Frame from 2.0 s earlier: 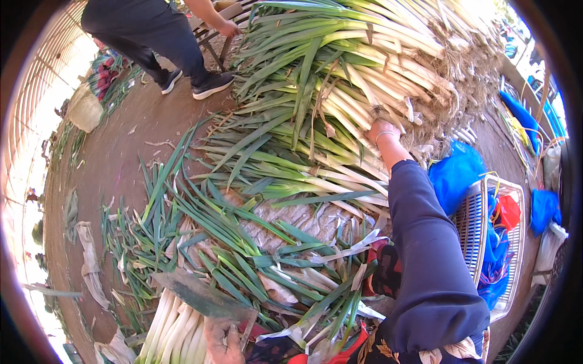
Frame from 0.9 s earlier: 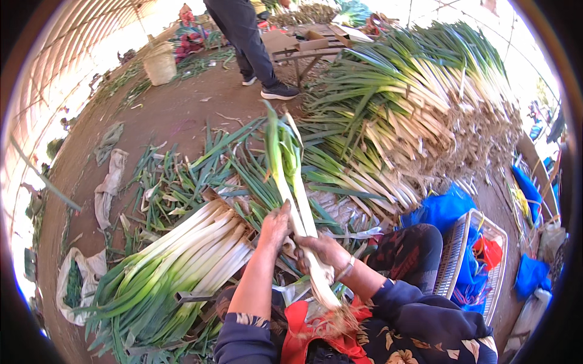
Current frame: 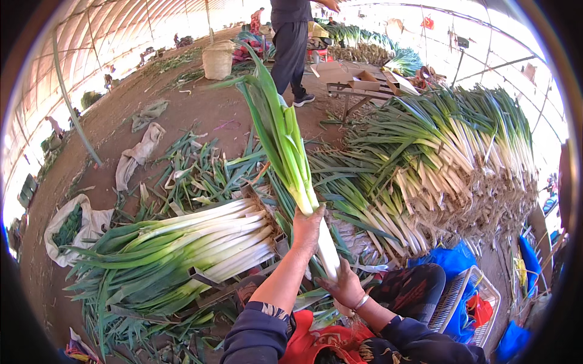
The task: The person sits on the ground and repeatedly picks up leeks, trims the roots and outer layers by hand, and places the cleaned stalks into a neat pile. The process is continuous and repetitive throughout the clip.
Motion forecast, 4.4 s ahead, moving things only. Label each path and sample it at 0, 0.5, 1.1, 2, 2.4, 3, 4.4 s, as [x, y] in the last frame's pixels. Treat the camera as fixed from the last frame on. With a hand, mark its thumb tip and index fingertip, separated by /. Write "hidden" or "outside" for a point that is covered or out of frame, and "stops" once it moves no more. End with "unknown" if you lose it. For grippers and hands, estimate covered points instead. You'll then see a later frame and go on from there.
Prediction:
pair of leeks with white stalks and green leaves: [302, 189] [328, 207] [363, 232] [269, 259] [285, 292] [278, 299] [281, 305]
left hand: [324, 207]/[316, 204] [282, 187]/[270, 181] [227, 208]/[228, 203] [316, 304]/[324, 276] [277, 305]/[274, 279] [268, 308]/[262, 288] [284, 312]/[268, 295]
right hand: [322, 276]/[334, 261] [346, 282]/[356, 257] [371, 295]/[371, 282] [346, 276]/[337, 250] [318, 282]/[307, 270] [364, 238]/[361, 217] [368, 226]/[356, 229]

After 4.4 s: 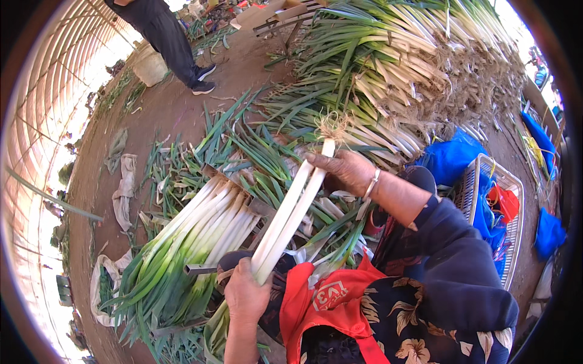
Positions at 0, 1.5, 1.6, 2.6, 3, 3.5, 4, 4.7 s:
pair of leeks with white stalks and green leaves: [256, 273] [256, 294] [258, 291] [259, 288] [245, 293] [160, 284] [171, 265] [188, 276]
tan strip of dry leek skin: hidden hidden hidden [229, 274] [231, 273] [247, 267] stops
left hand: [270, 276]/[248, 266] [273, 286]/[251, 269] [273, 285]/[251, 269] [279, 290]/[251, 268] [266, 295]/[246, 273] [168, 305]/[149, 285] [177, 279]/[166, 261] [201, 276]/[192, 263]
right hand: [311, 157]/[307, 164] [305, 151]/[297, 94] [308, 171]/[293, 122] [357, 182]/[357, 172] [351, 190]/[349, 179] [244, 208]/[218, 195] [233, 208]/[226, 202] [247, 205]/[241, 202]

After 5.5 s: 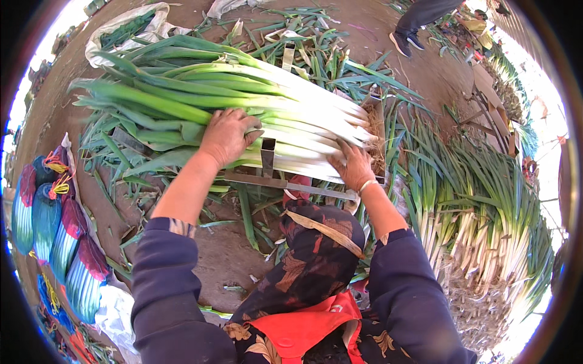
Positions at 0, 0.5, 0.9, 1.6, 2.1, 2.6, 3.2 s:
pair of leeks with white stalks and green leaves: [232, 125] [233, 123] [226, 123] [215, 118] stops
left hand: [259, 132]/[257, 122] [271, 126]/[260, 125] [267, 127]/[257, 125] [153, 141]/[153, 139] [157, 111]/[154, 104] [163, 133]/[159, 135] [186, 145]/[183, 141]
right hand: [331, 156]/[340, 141] [338, 134]/[356, 117] stops

